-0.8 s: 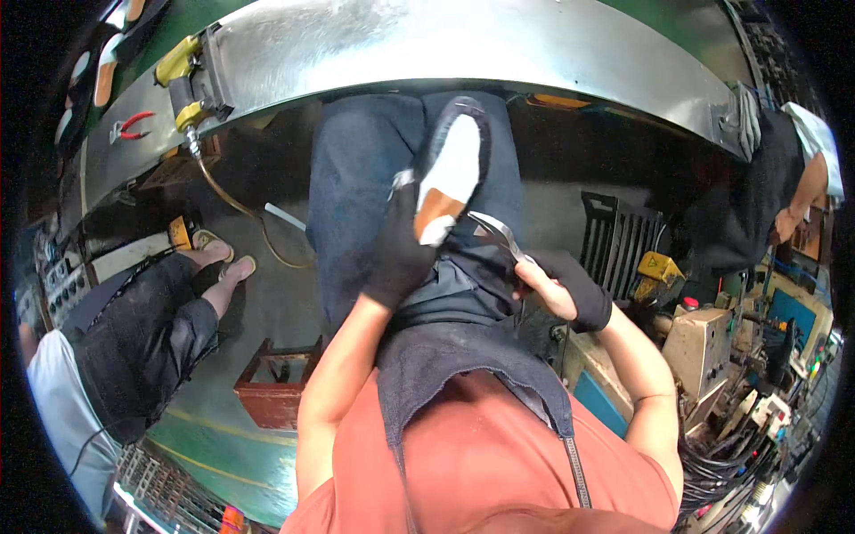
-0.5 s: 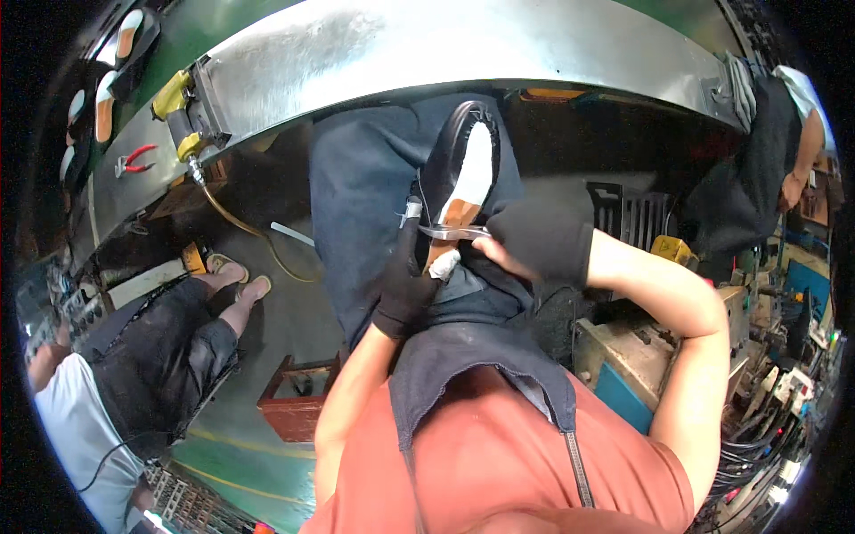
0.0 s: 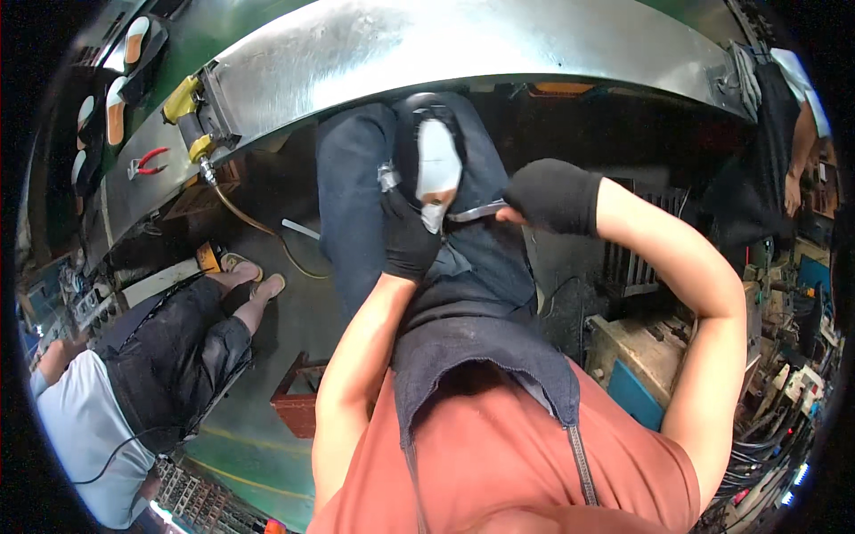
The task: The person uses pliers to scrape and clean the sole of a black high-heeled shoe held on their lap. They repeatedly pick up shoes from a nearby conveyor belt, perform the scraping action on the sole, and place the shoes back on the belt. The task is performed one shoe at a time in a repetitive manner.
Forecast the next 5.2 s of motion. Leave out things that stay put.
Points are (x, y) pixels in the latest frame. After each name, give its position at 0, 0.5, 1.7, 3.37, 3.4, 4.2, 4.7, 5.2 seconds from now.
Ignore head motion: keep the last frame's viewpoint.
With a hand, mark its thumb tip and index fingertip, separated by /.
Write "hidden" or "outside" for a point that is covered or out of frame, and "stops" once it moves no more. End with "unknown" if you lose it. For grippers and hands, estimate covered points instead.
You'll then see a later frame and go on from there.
black high-heeled shoe with white and tan sole: (434, 163) (436, 170) (438, 171) (430, 185) (428, 185) (433, 189) outside outside
metal lasting pliers: (481, 211) (482, 198) (449, 231) (509, 222) (502, 227) (529, 232) (521, 233) (511, 228)
left hand: (437, 199)/(387, 172) (408, 168)/(417, 163) (448, 202)/(422, 155) (418, 207)/(418, 181) (419, 213)/(416, 182) (443, 226)/(410, 170) outside outside
right hand: (503, 228)/(521, 217) (496, 216)/(496, 220) (484, 230)/(490, 208) (508, 254)/(511, 265) (504, 259)/(510, 268) (537, 247)/(511, 273) (532, 245)/(502, 278) (521, 239)/(497, 267)

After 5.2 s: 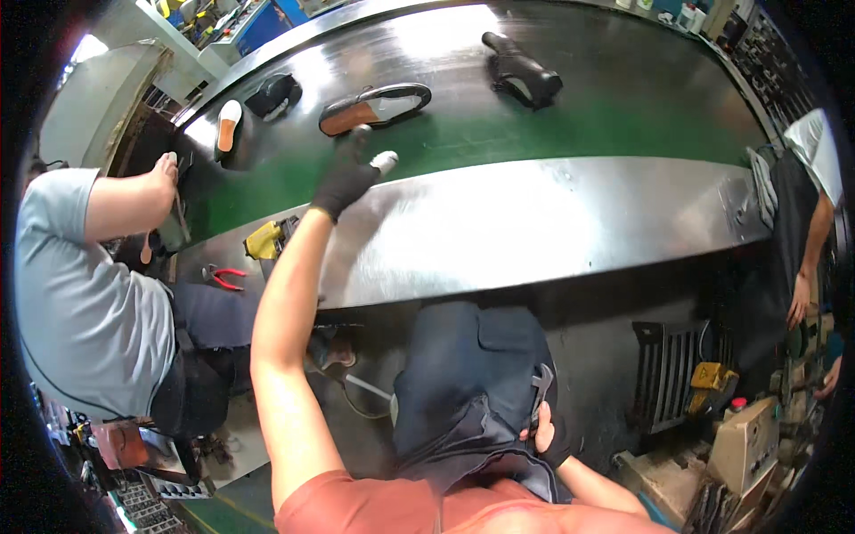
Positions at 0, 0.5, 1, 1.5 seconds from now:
black high-heeled shoe with white and tan sole: (375, 109) (388, 84) (376, 163) (454, 428)
metal lasting pliers: (540, 394) (531, 378) (521, 360) (510, 419)
left hand: (393, 159)/(368, 130) (382, 124)/(351, 110) (338, 232)/(334, 205) (456, 379)/(451, 361)
right hand: (547, 405)/(524, 425) (523, 354)/(509, 378) (527, 361)/(511, 371) (520, 445)/(505, 460)

